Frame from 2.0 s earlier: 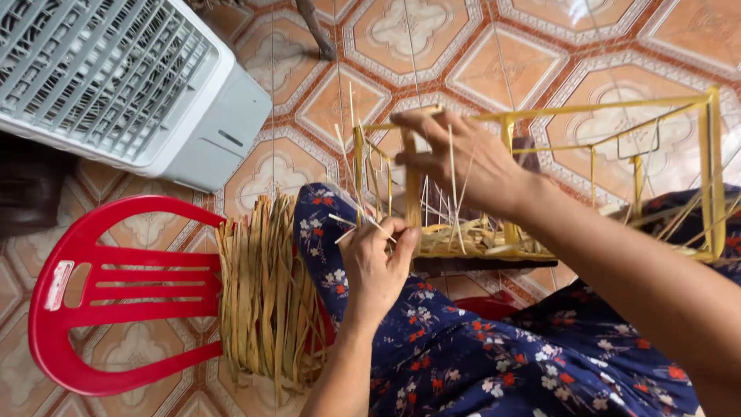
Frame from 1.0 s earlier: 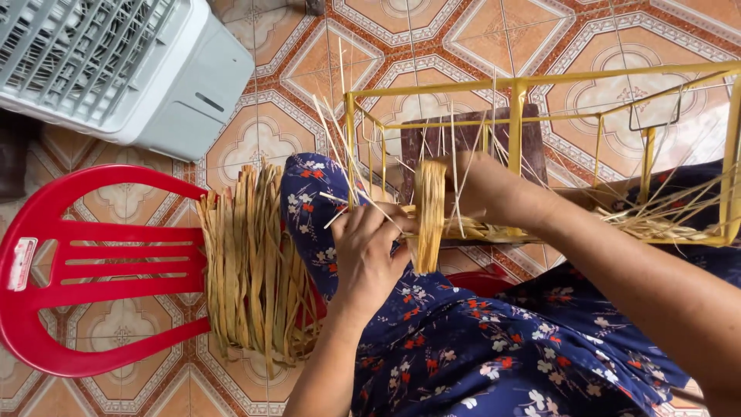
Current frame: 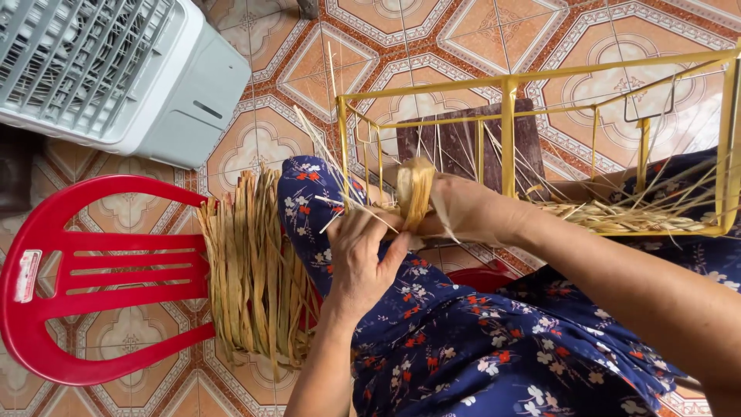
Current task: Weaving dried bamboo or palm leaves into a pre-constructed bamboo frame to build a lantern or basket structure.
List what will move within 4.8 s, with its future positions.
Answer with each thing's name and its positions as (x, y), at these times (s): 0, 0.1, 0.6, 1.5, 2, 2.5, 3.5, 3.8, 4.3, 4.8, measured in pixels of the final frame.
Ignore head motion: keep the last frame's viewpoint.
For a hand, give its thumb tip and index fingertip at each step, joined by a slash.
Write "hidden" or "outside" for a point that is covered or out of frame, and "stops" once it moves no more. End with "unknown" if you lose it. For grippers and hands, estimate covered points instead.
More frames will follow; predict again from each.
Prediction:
flat dried leaf strip: (416, 183) (413, 172) (420, 172) (507, 310) (449, 321) (399, 113) (409, 173) (422, 178) (426, 177) (433, 176)
left hand: (409, 234)/(397, 226) (411, 231)/(399, 229) (406, 225)/(399, 227) (403, 230)/(393, 220) (404, 220)/(409, 209) (408, 201)/(407, 196) (430, 238)/(415, 234) (428, 237)/(412, 218) (416, 241)/(405, 216) (412, 222)/(403, 200)
right hand: (417, 228)/(417, 210) (433, 203)/(426, 187) (425, 245)/(405, 258) (514, 316)/(518, 359) (505, 210)/(481, 230) (421, 175)/(409, 145) (424, 173)/(436, 191) (439, 204)/(443, 209) (447, 219)/(441, 221) (467, 273)/(452, 269)

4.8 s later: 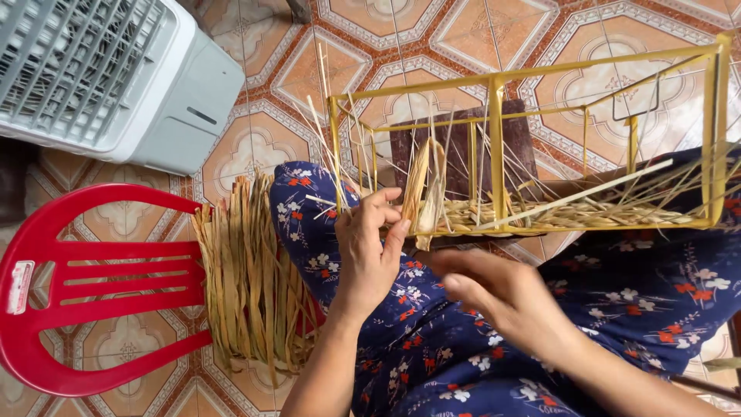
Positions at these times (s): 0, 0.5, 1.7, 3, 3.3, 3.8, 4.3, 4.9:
flat dried leaf strip: (426, 174) (470, 325) (384, 139) (412, 207) (411, 201) (412, 187) (418, 193) (475, 313)
left hand: (406, 220)/(396, 198) (410, 218)/(395, 188) (413, 209)/(408, 215) (422, 239)/(401, 223) (420, 241)/(407, 225) (418, 227)/(407, 227) stops
right hand: (461, 270)/(447, 266) (526, 389)/(542, 382) (492, 140)/(471, 147) (435, 216)/(440, 214) (441, 226)/(448, 220) (487, 278)/(468, 271) (437, 243)/(427, 254) (484, 334)/(497, 365)

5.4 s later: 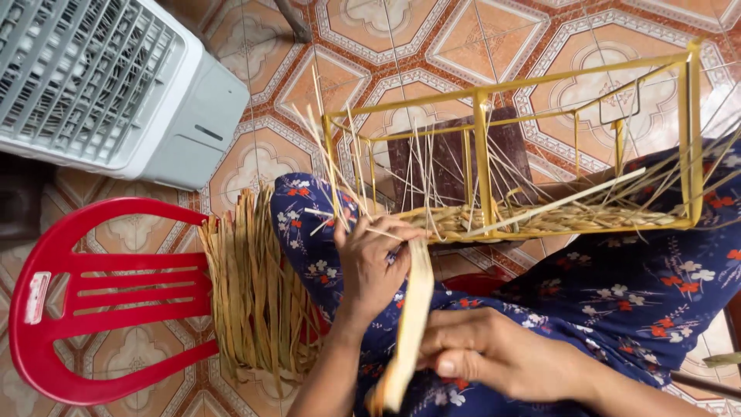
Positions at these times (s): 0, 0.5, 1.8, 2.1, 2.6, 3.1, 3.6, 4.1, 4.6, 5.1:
flat dried leaf strip: (410, 324) (409, 143) (443, 146) (445, 189) (425, 218) (424, 241) (428, 203) (456, 309) (481, 287) (462, 312)
left hand: (424, 248)/(420, 236) (417, 224)/(409, 226) (427, 246)/(419, 225) (436, 249)/(421, 238) (432, 248)/(407, 225) (426, 256)/(412, 227) (416, 234)/(409, 238) (420, 227)/(408, 212) (416, 234)/(423, 226) (439, 255)/(433, 237)

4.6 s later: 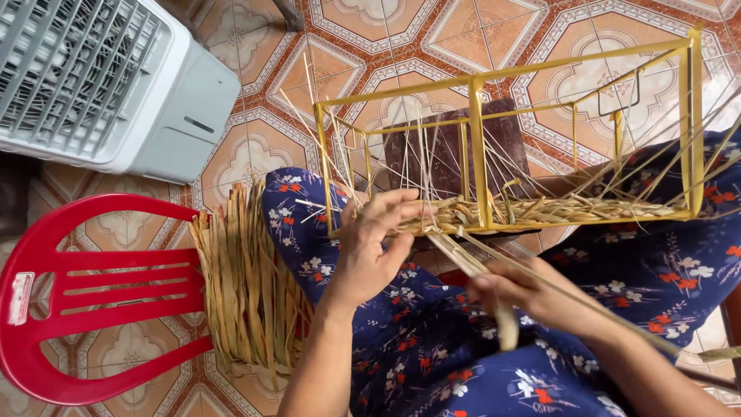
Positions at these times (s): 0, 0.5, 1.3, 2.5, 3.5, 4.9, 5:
yellow rectangular basket frame: (504, 147) (520, 151) (501, 154) (507, 152) (503, 151) (507, 153) (509, 152)
flat dried leaf strip: (480, 278) (462, 304) (457, 143) (428, 210) (431, 209) (447, 311) (454, 282)
left hand: (415, 225)/(422, 217) (438, 247)/(432, 228) (431, 214)/(426, 219) (433, 243)/(410, 208) (431, 231)/(418, 227) (433, 244)/(431, 233) (429, 234)/(428, 227)
right hand: (477, 277)/(477, 291) (460, 302)/(452, 331) (470, 240)/(445, 218) (430, 223)/(430, 209) (449, 250)/(433, 265) (486, 290)/(476, 277) (496, 249)/(489, 224)

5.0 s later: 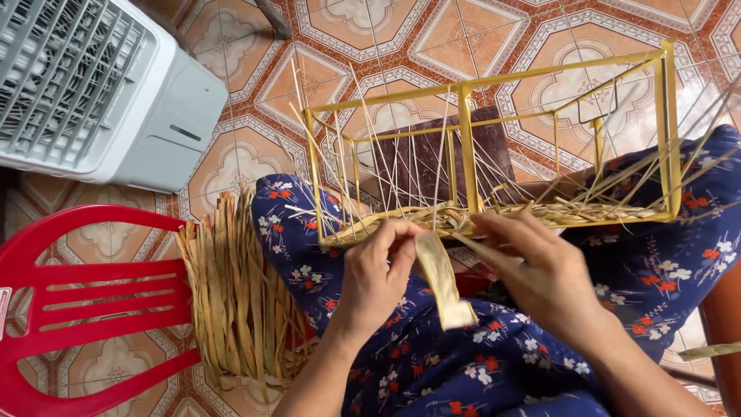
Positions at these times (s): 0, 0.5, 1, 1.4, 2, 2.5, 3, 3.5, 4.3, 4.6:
flat dried leaf strip: (442, 284) (433, 177) (440, 178) (443, 203) (421, 221) (432, 214) (441, 245) (467, 259) (441, 230) (467, 186)
left hand: (416, 237)/(415, 230) (419, 216)/(418, 211) (428, 233)/(420, 203) (441, 233)/(425, 226) (433, 238)/(414, 210) (419, 234)/(419, 222) (424, 221)/(413, 225) (430, 219)/(429, 215) (440, 228)/(436, 223) (443, 217)/(434, 215)
right hand: (482, 250)/(474, 225) (455, 249)/(441, 235) (450, 163)/(441, 148) (456, 208)/(452, 198) (441, 219)/(438, 197) (479, 232)/(461, 201) (466, 275)/(462, 292) (477, 265)/(474, 283) (463, 243)/(456, 216) (468, 247)/(463, 231)

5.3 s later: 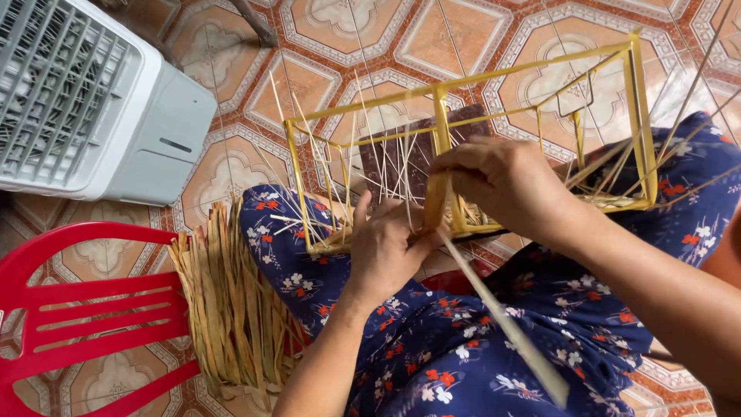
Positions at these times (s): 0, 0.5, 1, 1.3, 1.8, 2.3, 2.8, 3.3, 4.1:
flat dried leaf strip: (437, 195) (440, 221) (429, 224) (429, 222) (439, 214) (446, 241) (480, 265) (463, 256) (446, 213)
left hand: (446, 239)/(435, 227) (448, 243)/(435, 220) (458, 252)/(422, 216) (435, 247)/(426, 216) (439, 227)/(426, 226) (436, 222)/(417, 202) (445, 225)/(425, 206) (435, 229)/(437, 230) (452, 251)/(429, 229)
right hand: (451, 172)/(437, 158) (448, 222)/(445, 209) (451, 231)/(460, 225) (461, 227)/(462, 218) (460, 249)/(450, 255) (483, 286)/(475, 299) (498, 280)/(485, 293) (483, 272)/(487, 294) (458, 197)/(436, 182)

